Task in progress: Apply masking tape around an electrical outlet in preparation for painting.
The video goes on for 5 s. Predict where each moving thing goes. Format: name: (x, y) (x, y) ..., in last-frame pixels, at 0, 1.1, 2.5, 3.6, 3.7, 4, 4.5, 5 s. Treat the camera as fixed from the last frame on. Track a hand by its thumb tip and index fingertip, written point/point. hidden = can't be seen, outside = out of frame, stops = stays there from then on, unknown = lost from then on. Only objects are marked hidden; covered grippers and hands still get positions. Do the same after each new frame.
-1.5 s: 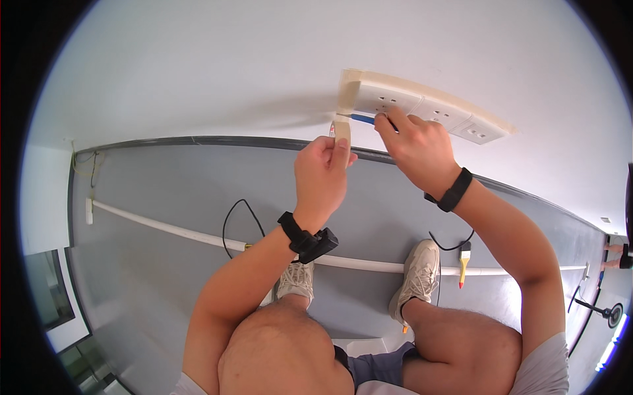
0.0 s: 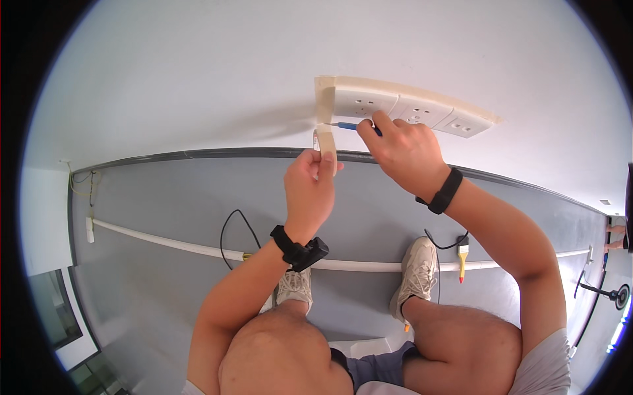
roll of beige masking tape: (325, 150) (331, 221) (336, 223) stops
blue utility knife: (354, 127) (390, 225) (393, 241) stops
left hand: (332, 150)/(333, 163) (336, 236)/(330, 235) (324, 114)/(288, 138) (324, 113)/(289, 133) (322, 111)/(287, 133) (324, 115)/(286, 134) (326, 86)/(290, 119) (319, 74)/(308, 114)
right hand: (382, 136)/(379, 129) (405, 233)/(398, 225) (407, 241)/(402, 236) stops

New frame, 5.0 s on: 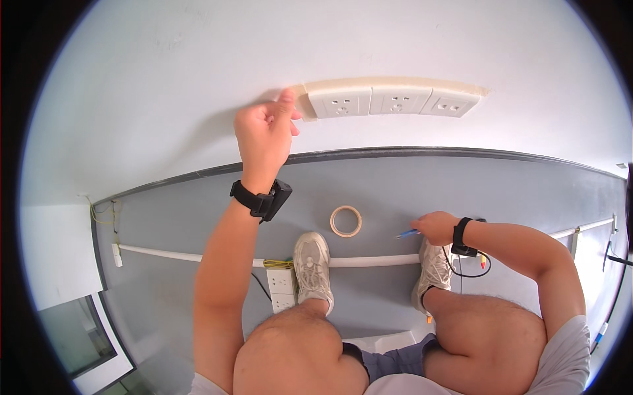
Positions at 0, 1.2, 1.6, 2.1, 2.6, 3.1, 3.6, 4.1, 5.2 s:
roll of beige masking tape: (345, 221) (345, 221) (345, 221) (345, 221) (348, 220) (375, 201) (379, 216) (388, 207) (423, 205)
left hand: (294, 82)/(295, 122) (290, 82)/(295, 116) (271, 90)/(286, 116) (345, 222)/(337, 215) (352, 233)/(347, 230) (379, 206)/(370, 208) (294, 88)/(279, 118) (332, 186)/(329, 173) (410, 232)/(403, 172)
right hand: (427, 233)/(420, 229) (425, 233)/(418, 230) (424, 234)/(417, 230) (424, 229)/(417, 225) (413, 235)/(408, 231) (378, 225)/(375, 213) (391, 233)/(390, 229) (394, 229)/(388, 222) (435, 181)/(433, 171)

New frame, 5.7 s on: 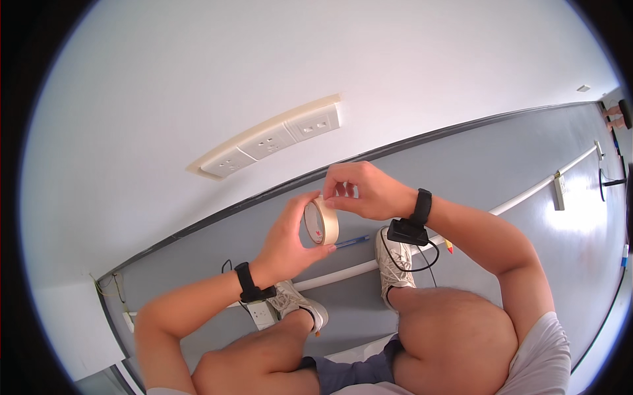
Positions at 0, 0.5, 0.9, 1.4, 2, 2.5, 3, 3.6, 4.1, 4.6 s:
roll of beige masking tape: (321, 221) (351, 200) (367, 181) (363, 171) (368, 159) (356, 136) stops
left hand: (333, 247)/(318, 189) (365, 219)/(343, 175) (380, 194)/(370, 175) (369, 188)/(370, 180) (376, 173)/(374, 180) (363, 144)/(367, 156) (365, 141)/(368, 156) stops
right hand: (333, 203)/(333, 196) (353, 174)/(354, 168) (365, 156)/(368, 153) (366, 146)/(369, 145) (370, 122)/(374, 120) (355, 97)/(358, 95) (353, 93)/(358, 94) stops

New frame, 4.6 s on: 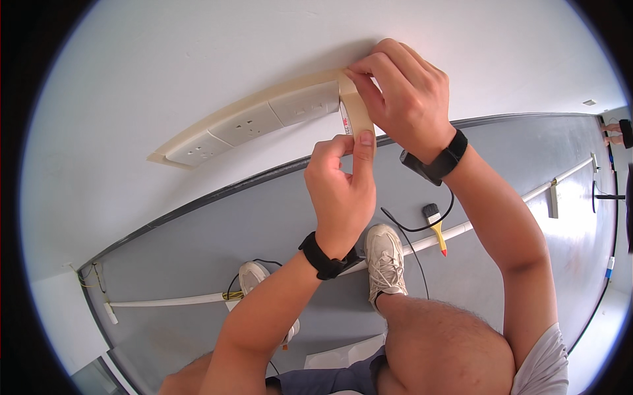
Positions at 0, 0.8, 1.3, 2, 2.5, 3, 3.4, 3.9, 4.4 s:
roll of beige masking tape: (357, 120) (357, 120) (355, 139) (356, 141) (358, 141) (357, 143) (350, 139) stops
left hand: (372, 132)/(365, 146) (365, 127)/(364, 149) (355, 120)/(359, 155) (353, 116)/(356, 150) (351, 110)/(351, 150) (355, 113)/(355, 146) (362, 147)/(353, 151) (354, 137)/(353, 160) (361, 142)/(353, 151)
right hand: (356, 70)/(368, 70) (349, 67)/(394, 71) (344, 70)/(390, 73) (346, 77)/(383, 85) (343, 78)/(377, 86) (340, 90)/(366, 95) (339, 96)/(358, 100) (337, 99)/(363, 105) (340, 108)/(358, 113)

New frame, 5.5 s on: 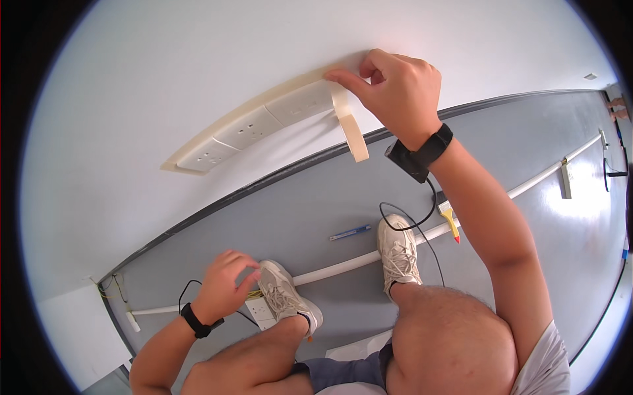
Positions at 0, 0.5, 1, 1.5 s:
left hand: (254, 267)/(251, 262) (284, 267)/(283, 260) (281, 277)/(279, 272) (246, 263)/(241, 260)
right hand: (329, 77)/(372, 77) (341, 99)/(370, 104) (360, 103)/(376, 107) (413, 134)/(422, 123)

